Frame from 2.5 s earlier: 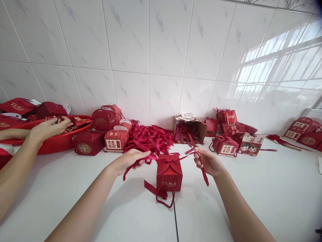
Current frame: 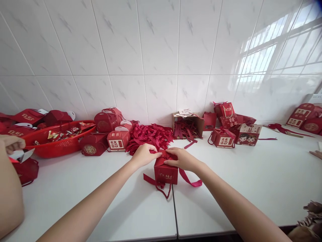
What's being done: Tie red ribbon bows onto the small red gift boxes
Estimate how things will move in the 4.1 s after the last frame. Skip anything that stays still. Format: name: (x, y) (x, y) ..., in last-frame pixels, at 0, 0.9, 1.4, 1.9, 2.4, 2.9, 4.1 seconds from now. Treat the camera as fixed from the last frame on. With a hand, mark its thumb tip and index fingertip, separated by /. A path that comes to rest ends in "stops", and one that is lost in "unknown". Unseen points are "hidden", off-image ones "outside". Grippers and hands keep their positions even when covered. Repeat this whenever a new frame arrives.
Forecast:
red hexagonal gift box with cord handle: (166, 169) (166, 169) (166, 170) (166, 175) (162, 176) (161, 171) (170, 151)
red satin ribbon: (174, 165) (166, 157) (164, 158) (164, 159) (163, 158) (160, 157) (173, 140)
left hand: (163, 153)/(157, 157) (157, 152)/(156, 158) (160, 164)/(156, 170) (162, 162)/(169, 162) (163, 160)/(166, 166) (153, 154)/(155, 157) (147, 151)/(151, 145)
right hand: (164, 162)/(163, 157) (180, 156)/(187, 155) (176, 150)/(178, 156) (170, 163)/(171, 165) (170, 166)/(171, 166) (172, 157)/(174, 158) (177, 161)/(182, 138)

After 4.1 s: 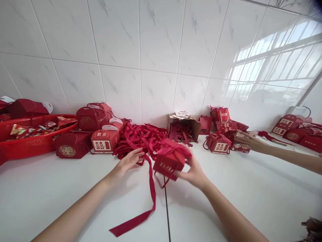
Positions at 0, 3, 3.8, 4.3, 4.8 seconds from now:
red hexagonal gift box with cord handle: (170, 161) (227, 156) stops
red satin ribbon: (174, 148) (228, 146) stops
small red double-happiness gift box: (105, 141) (150, 157) (153, 160) stops
left hand: (139, 157)/(144, 150) (144, 165)/(145, 148) (146, 169)/(145, 147) stops
right hand: (175, 171)/(181, 144) (168, 142)/(173, 147) (169, 144)/(176, 148) (168, 144)/(176, 150) (165, 147)/(173, 154)

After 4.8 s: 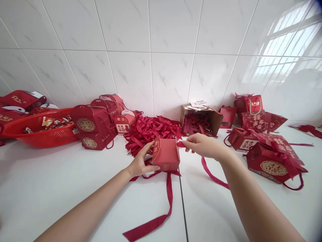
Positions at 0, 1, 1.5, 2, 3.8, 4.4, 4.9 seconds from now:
small red double-happiness gift box: (166, 155) (166, 154) (166, 154) (166, 156) (171, 163) (171, 167) (171, 169)
red satin ribbon: (205, 164) (204, 162) (206, 163) (203, 162) (209, 168) (182, 167) (182, 169)
left hand: (159, 167)/(157, 141) (159, 168)/(157, 140) (160, 169)/(157, 140) (160, 169)/(156, 140) (161, 159)/(154, 157) (158, 157)/(157, 166) (159, 155)/(156, 164)
right hand: (181, 143)/(190, 152) (179, 145)/(189, 154) (181, 146)/(191, 152) (181, 145)/(179, 144) (195, 133)/(195, 132) (162, 148)/(167, 146) (161, 147)/(168, 146)

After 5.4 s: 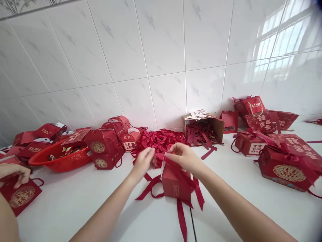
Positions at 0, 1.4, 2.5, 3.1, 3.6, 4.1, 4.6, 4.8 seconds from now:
small red double-happiness gift box: (177, 180) (165, 172) (150, 169) (149, 174) (154, 175) (151, 177) stops
red satin ribbon: (189, 176) (174, 158) (161, 157) (162, 143) (169, 147) (160, 150) (168, 161) (167, 164)
left hand: (156, 147)/(152, 156) (130, 129)/(130, 125) (123, 130)/(123, 122) (156, 149)/(155, 132) (164, 148)/(162, 162) (158, 146)/(162, 148) (127, 127)/(125, 128) (119, 124)/(119, 128)
right hand: (168, 153)/(172, 152) (214, 131)/(210, 129) (192, 127)/(193, 120) (163, 155)/(162, 153) (163, 158)/(163, 160) (162, 163)/(160, 164) (208, 119)/(210, 120) (217, 116)/(216, 117)

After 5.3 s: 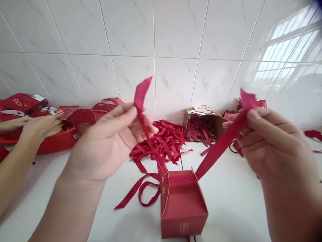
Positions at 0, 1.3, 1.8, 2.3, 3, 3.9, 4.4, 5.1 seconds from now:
small red double-happiness gift box: (183, 204) (185, 207) (184, 208) (184, 207) (183, 207) (182, 205) (177, 171) (184, 170)
red satin ribbon: (186, 177) (177, 145) (177, 165) (176, 180) (181, 192) (178, 186) (179, 152) (186, 149)
left hand: (136, 112)/(143, 115) (172, 133)/(176, 130) (141, 149)/(138, 148) (152, 178)/(152, 179) (150, 198)/(147, 204) (148, 186)/(147, 193) (179, 153)/(177, 161) (179, 155)/(184, 157)
right hand: (248, 115)/(247, 113) (204, 149)/(184, 148) unknown

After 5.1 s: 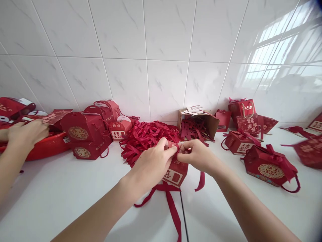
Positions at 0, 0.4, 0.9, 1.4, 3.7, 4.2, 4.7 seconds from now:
small red double-happiness gift box: (174, 169) (176, 174) (172, 172) (173, 176) (233, 126) (223, 128) (223, 128)
red satin ribbon: (177, 149) (179, 153) (177, 160) (177, 160) (230, 116) (222, 115) hidden
left hand: (170, 155)/(175, 156) (175, 154)/(182, 161) (168, 162)/(172, 165) (166, 163)/(166, 163) unknown
right hand: (182, 159)/(188, 160) (187, 162)/(190, 163) (189, 163)/(192, 164) (188, 154)/(191, 157) (218, 138)/(217, 135) (217, 146)/(221, 138) (214, 151)/(211, 147)

